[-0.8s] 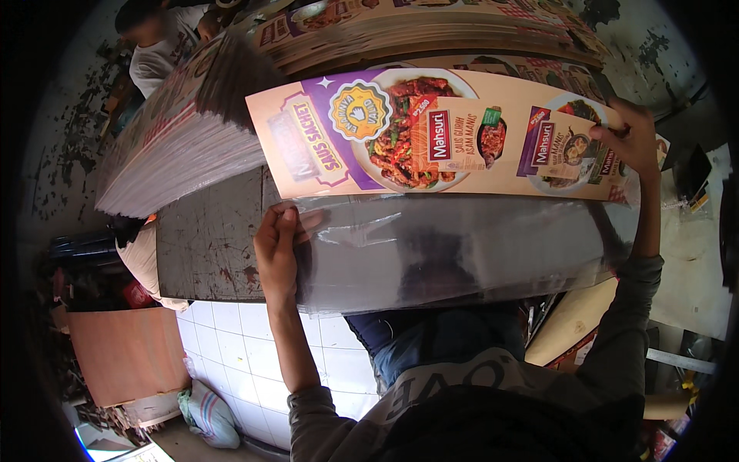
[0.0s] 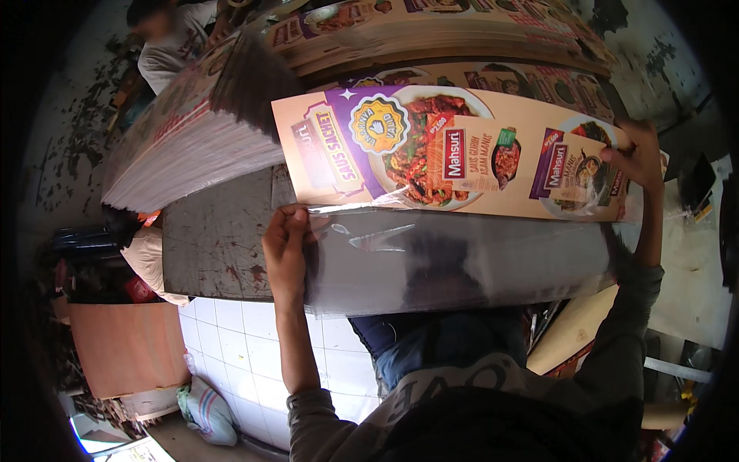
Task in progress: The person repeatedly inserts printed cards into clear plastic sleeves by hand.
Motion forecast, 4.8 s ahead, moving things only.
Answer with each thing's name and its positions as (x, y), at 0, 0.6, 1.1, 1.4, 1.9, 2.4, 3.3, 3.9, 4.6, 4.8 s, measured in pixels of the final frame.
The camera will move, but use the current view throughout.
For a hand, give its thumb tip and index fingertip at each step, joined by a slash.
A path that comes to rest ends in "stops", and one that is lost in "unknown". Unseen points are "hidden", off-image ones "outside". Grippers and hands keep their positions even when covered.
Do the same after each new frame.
printed Mahsuri sauce card: (521, 159) (514, 169) (508, 174) (504, 186) (497, 204) (492, 203) (492, 205) (491, 211) (493, 214) (488, 222)
clear plastic sleeve: (473, 261) (476, 262) (480, 269) (481, 274) (492, 266) (495, 246) (493, 243) (492, 245) (493, 246) (488, 252)
left hand: (299, 211)/(308, 209) (301, 211)/(310, 207) (301, 210)/(311, 203) (302, 208)/(311, 206) (292, 206)/(297, 196) (354, 232)/(335, 183) (358, 224)/(334, 180) (362, 221)/(333, 177) (364, 222)/(332, 178) unknown
right hand: (600, 153)/(611, 138) (590, 163)/(600, 148) (583, 172)/(594, 152) (576, 177)/(587, 153) (572, 175)/(588, 161) (607, 180)/(613, 152) (599, 183)/(607, 147) (597, 182)/(609, 154) stops

